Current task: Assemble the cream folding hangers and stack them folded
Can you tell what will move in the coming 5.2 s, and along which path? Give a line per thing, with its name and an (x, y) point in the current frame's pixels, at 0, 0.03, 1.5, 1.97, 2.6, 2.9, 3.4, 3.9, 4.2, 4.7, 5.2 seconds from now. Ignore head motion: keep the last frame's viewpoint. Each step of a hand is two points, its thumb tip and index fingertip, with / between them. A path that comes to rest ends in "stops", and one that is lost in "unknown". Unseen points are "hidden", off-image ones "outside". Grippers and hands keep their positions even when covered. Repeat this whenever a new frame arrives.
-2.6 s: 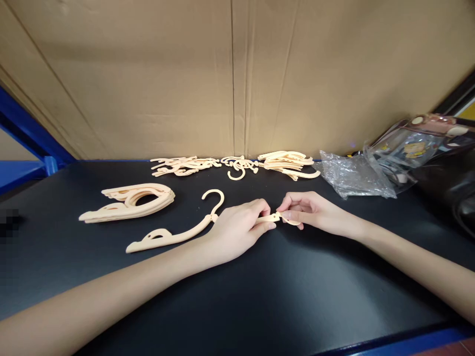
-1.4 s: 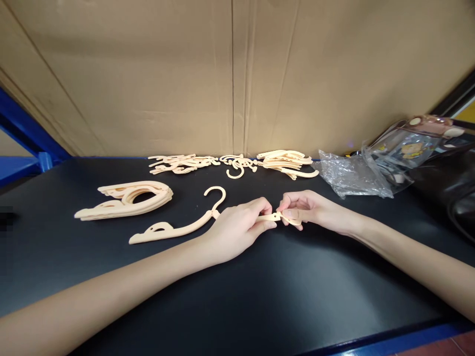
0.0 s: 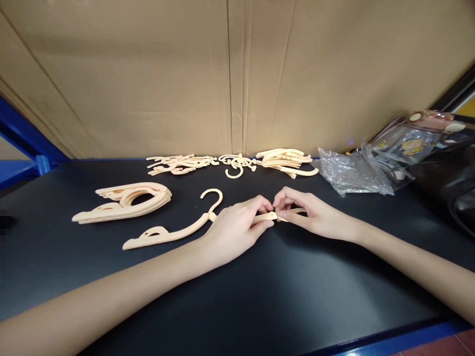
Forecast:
cream folding hanger: (210, 216) (210, 216) (209, 216) (212, 213) (230, 208) (230, 208) (239, 212) (262, 229) (262, 229) (259, 228) (253, 225)
cream hanger clip piece: (291, 212) (291, 212) (278, 209) (269, 195) (261, 212) (262, 213) (267, 207) (271, 201) (265, 201) (256, 199) hidden
left hand: (270, 221)/(273, 217) (269, 220)/(273, 217) (266, 219)/(270, 220) (261, 218)/(273, 215) (295, 267)/(301, 253) (290, 260)/(297, 260) (282, 266)/(285, 266) (210, 217)/(223, 212) (223, 233)/(228, 222) (223, 226)/(229, 215) (227, 226)/(230, 208)
right hand: (278, 213)/(277, 212) (278, 213)/(277, 211) (279, 214)/(278, 215) (277, 210)/(272, 208) (276, 220)/(268, 208) (275, 222)/(265, 206) (283, 207)/(268, 211) (292, 203)/(274, 204) (288, 202)/(275, 207) (281, 207)/(268, 211) (274, 226)/(263, 217)

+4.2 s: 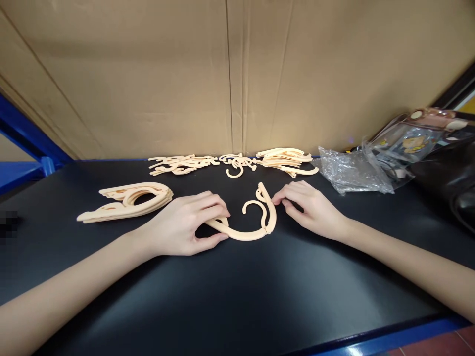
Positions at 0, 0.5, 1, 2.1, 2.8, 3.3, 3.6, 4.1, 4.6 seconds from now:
cream folding hanger: (261, 227) (259, 226) (253, 224) (240, 229) (233, 229) (223, 237) (223, 237) (173, 188) hidden
left hand: (223, 232)/(228, 220) (223, 224)/(230, 214) (227, 225)/(230, 207) (235, 246)/(239, 211) (234, 257)/(244, 211) (226, 263)/(235, 217) (222, 256)/(237, 216) (184, 200)/(191, 166) unknown
right hand: (287, 201)/(275, 206) (280, 206)/(268, 210) (273, 224)/(262, 216) (270, 243)/(257, 221) (272, 233)/(260, 223) stops

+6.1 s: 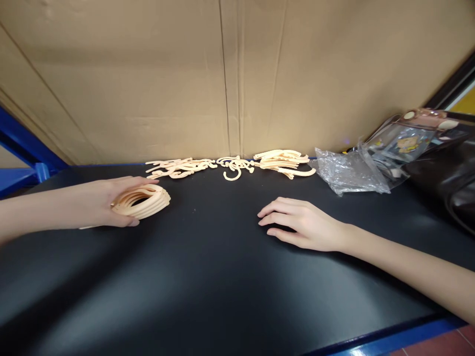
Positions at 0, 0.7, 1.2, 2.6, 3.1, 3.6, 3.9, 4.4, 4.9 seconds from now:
cream folding hanger: (135, 197) (132, 194) (130, 192) (122, 195) stops
stack of folded cream hangers: (135, 208) (132, 205) (130, 204) (123, 206) stops
cream hanger clip piece: hidden hidden hidden hidden hidden (203, 173) (206, 175) (210, 178) (209, 245)
cream hanger clip piece: hidden hidden hidden hidden hidden (185, 173) (186, 178) (189, 173) (214, 223)

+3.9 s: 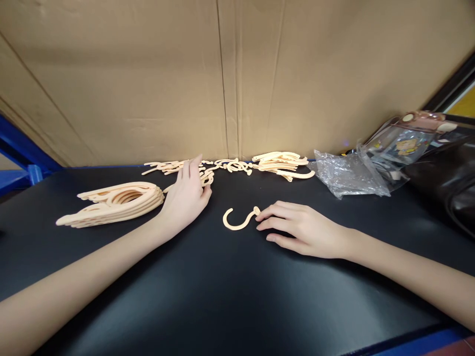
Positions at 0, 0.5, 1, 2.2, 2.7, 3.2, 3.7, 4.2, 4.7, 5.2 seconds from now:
cream hanger clip piece: (203, 178) (207, 182) (206, 251) (206, 251) (206, 251) (206, 251) (206, 251) (206, 251) (206, 251) (208, 263)
cream hanger clip piece: (183, 182) (186, 177) (210, 228) (210, 228) (210, 228) (210, 228) (210, 228) (210, 228) (210, 228) (217, 219)
cream hanger arm: hidden hidden hidden hidden (291, 175) (293, 163) (252, 235) (263, 234) (266, 243) (266, 243)
cream hanger arm: hidden hidden hidden hidden (294, 171) (291, 158) (268, 217) (273, 213) (280, 222) (288, 233)
left hand: (206, 184)/(200, 158) (210, 184)/(208, 176) (204, 172)/(214, 177) (226, 201)/(232, 206) (226, 200)/(232, 206) (225, 200)/(231, 204) (225, 198)/(230, 203) (224, 200)/(229, 204) (226, 198)/(230, 204) (223, 247)/(226, 232)
right hand: (270, 238)/(260, 233) (271, 238)/(260, 233) (270, 238)/(258, 233) (293, 177)/(290, 166) (295, 179)/(290, 170) (298, 174)/(296, 179) (269, 220)/(258, 213) (269, 217)/(261, 211) (269, 233)/(267, 224) (265, 252)/(249, 237)

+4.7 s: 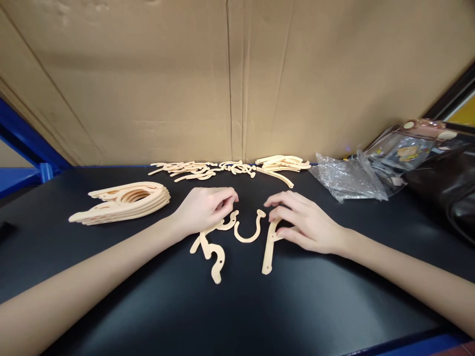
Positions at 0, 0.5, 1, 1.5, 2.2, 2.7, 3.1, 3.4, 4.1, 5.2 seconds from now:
cream hanger hook: (249, 231) (247, 225) (267, 200) (272, 192) (275, 190) (283, 195) (295, 194) (293, 204) (279, 209) (287, 188)
cream hanger clip piece: (211, 251) (214, 261) (227, 225) (252, 203) (242, 201) stops
cream hanger clip piece: (216, 228) (223, 219) (232, 200) (251, 182) (246, 187) stops
cream hanger arm: (271, 243) (271, 243) (271, 243) (271, 243) (268, 235) (205, 277) (207, 274) (204, 258) (202, 251) (225, 243)
cream hanger arm: (283, 224) (291, 234) stops
left hand: (232, 199)/(235, 205) (229, 246)/(232, 232) (233, 225)/(242, 206) (259, 202)/(264, 184) (259, 312)/(277, 267) (229, 235)/(237, 238) (237, 244)/(235, 233) (233, 224)/(226, 238) (232, 220)/(232, 229) (243, 247)/(231, 256)
right hand: (274, 233)/(271, 225) (270, 252)/(254, 237) (289, 217)/(270, 204) (293, 208)/(270, 197) (277, 211)/(269, 194) (286, 205)/(267, 189) (280, 211)/(269, 195) (285, 209)/(281, 214) (277, 216)/(268, 207) (280, 213)/(270, 196)

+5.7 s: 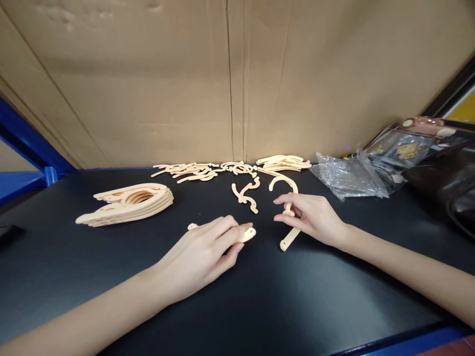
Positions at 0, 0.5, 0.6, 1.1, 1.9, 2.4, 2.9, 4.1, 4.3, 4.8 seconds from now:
cream hanger hook: (288, 189) (285, 185) (283, 185) (282, 194) (256, 224) (258, 222) (256, 228) (252, 226) (251, 224) (253, 221)
cream hanger arm: (224, 234) (220, 235) (218, 234) (215, 240) (214, 238) (216, 242) (217, 246) (205, 249) (205, 250) (213, 239)
left hand: (237, 241)/(251, 229) (234, 241)/(240, 237) (234, 240)/(236, 240) (236, 244)/(230, 245) (235, 238)/(230, 241) (240, 248)/(233, 252) (240, 254)/(234, 260) (241, 254)/(240, 250) (239, 257)/(240, 254) (242, 240)/(245, 244)
right hand: (278, 218)/(276, 205) (279, 213)/(271, 205) (282, 211)/(270, 203) (281, 208)/(269, 208) (246, 248)/(240, 229) (252, 242)/(255, 232) (250, 253)/(251, 240) (244, 254)/(243, 237) (247, 254)/(241, 227) (249, 248)/(240, 225)

